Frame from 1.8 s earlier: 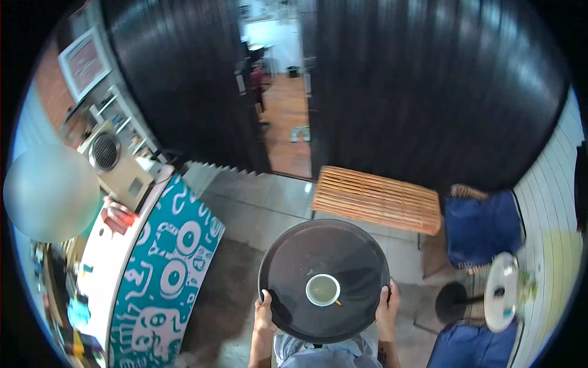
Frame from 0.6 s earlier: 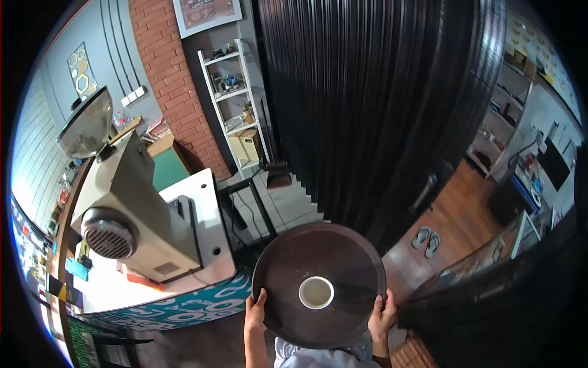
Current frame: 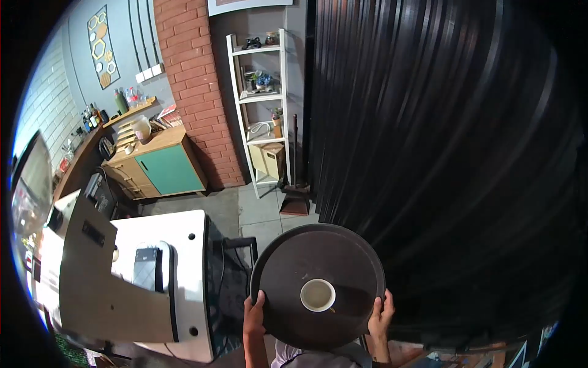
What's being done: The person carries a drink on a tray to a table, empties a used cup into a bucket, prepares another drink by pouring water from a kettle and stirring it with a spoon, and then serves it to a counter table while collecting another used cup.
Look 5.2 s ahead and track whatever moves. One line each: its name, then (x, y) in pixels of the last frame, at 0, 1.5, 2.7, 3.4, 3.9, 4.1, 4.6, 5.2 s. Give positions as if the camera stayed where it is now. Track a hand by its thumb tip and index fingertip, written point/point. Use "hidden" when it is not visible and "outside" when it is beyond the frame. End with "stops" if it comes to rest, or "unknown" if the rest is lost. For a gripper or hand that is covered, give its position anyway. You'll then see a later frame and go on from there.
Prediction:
round dark brown tray: (318, 286) (175, 147) (159, 143) (163, 138) (159, 139) (159, 139) (159, 139) hidden
white mug with gold handle: (318, 295) (182, 156) (164, 149) (166, 139) (158, 137) (141, 148) (109, 194) (103, 234)
left hand: (258, 291)/(259, 293) (163, 171)/(167, 176) (146, 155)/(151, 159) (152, 150)/(155, 159) (147, 153)/(149, 157) (137, 153)/(135, 156) (111, 187)/(102, 194) (101, 224)/(97, 237)
right hand: (378, 298)/(383, 289) (198, 133)/(198, 133) (179, 138)/(180, 136) (166, 140)/(167, 137) (156, 138)/(160, 136) (141, 147)/(145, 143) (111, 187)/(113, 184) (102, 224)/(102, 223)

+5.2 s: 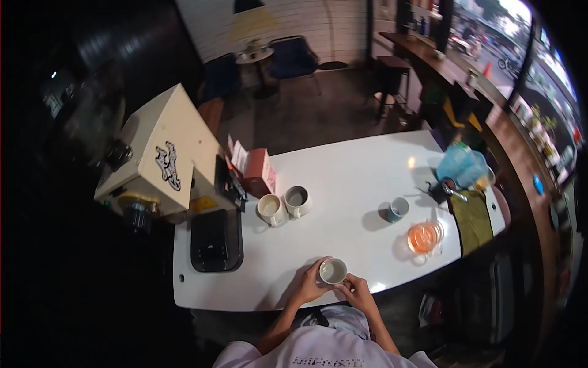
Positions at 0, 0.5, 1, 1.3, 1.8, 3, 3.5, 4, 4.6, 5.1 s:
white mug with gold handle: (333, 271) (318, 257) (264, 243) (254, 239) (247, 233) (247, 238) (250, 234) stops
left hand: (338, 286)/(331, 258) (329, 267)/(311, 248) (279, 253)/(261, 236) (269, 246)/(250, 234) (262, 240)/(235, 227) (260, 247)/(238, 232) (262, 231)/(225, 213) (390, 233)/(383, 203) (409, 218)/(401, 202) (410, 217)/(403, 200)
right hand: (335, 286)/(347, 288) (325, 266)/(337, 261) (291, 252)/(297, 241) (320, 237)/(322, 239) (323, 233)/(323, 236) (343, 232)/(342, 231) (392, 236)/(392, 234) (443, 257)/(450, 252) (459, 225)/(464, 217) (461, 197)/(462, 186)

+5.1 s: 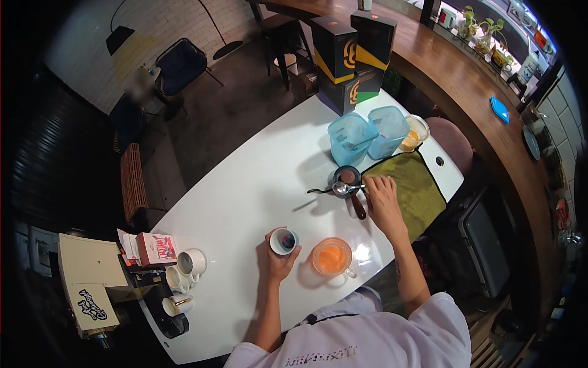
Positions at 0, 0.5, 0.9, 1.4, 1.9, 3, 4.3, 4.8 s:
metal spoon: (350, 188) (352, 193) (388, 193) (393, 198) stops
black gooseneck kettle with wooden handle: (345, 182) (345, 182) (345, 182) (345, 182) (340, 188) (322, 199) (326, 198) (324, 194)
right hand: (370, 193)/(366, 176) (371, 207)/(367, 196) (399, 207)/(398, 201) (364, 203)/(371, 179) (349, 209)/(344, 178) (337, 230)/(306, 210) (339, 230)/(310, 211) (338, 223)/(312, 202)

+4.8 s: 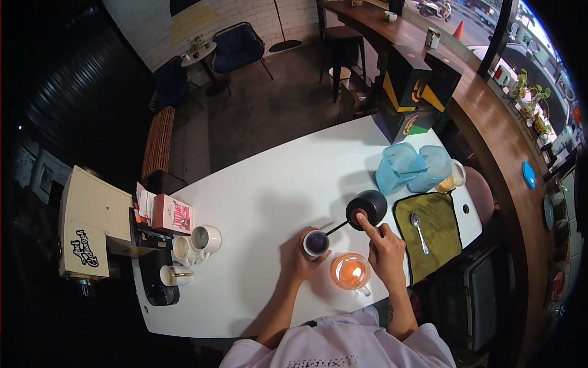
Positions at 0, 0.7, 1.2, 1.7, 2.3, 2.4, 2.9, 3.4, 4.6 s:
black gooseneck kettle with wooden handle: (366, 210) (360, 212) (361, 214) (362, 212) (361, 219) (360, 223) (385, 223) (381, 220) (381, 220)
right hand: (374, 240)/(360, 214) (370, 243)/(353, 217) (370, 245)/(355, 219) (370, 244)/(356, 216) (368, 243)/(364, 212) (369, 243)/(371, 211) (387, 244)/(400, 215) (383, 238)/(396, 214) (424, 250)/(427, 248)

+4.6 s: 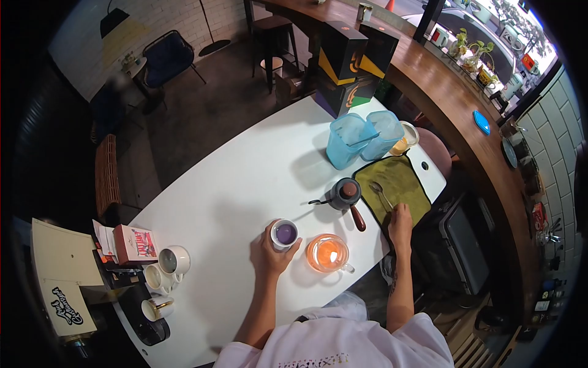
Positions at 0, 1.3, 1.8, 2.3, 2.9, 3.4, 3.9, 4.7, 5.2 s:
small teal paper cup: (284, 235) (284, 247) stops
metal spoon: (382, 195) (290, 245) (290, 244) (285, 241) (288, 243) (288, 246) (286, 248) (289, 240) (287, 247)
left hand: (298, 239)/(280, 223) (297, 253)/(280, 231) stops
right hand: (394, 213)/(396, 211) (302, 250)/(296, 242) stops

